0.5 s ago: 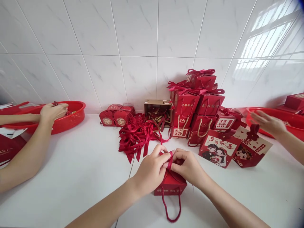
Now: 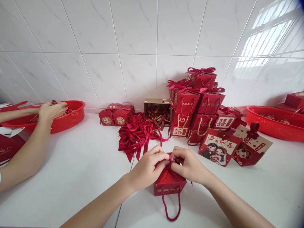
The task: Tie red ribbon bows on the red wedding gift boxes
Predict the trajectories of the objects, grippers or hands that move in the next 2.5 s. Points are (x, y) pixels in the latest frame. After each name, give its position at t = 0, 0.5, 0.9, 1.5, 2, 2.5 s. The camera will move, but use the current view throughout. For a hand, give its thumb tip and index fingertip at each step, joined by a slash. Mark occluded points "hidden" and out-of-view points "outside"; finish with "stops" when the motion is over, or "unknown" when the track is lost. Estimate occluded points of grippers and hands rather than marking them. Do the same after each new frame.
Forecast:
red gift box with rope handle: (170, 179) (166, 175) (166, 176) (168, 175) (169, 174) (169, 171)
red satin ribbon: (171, 158) (165, 163) (164, 163) (167, 163) (165, 158) (167, 156)
left hand: (166, 160)/(170, 165) (150, 156)/(151, 161) (155, 154)/(151, 162) (151, 149)/(149, 151) (159, 158)/(155, 164) (158, 157)/(155, 164)
right hand: (174, 165)/(177, 167) (184, 170)/(188, 174) (184, 173)/(189, 176) (186, 168)/(185, 160) (169, 160)/(166, 162) (172, 158)/(169, 160)

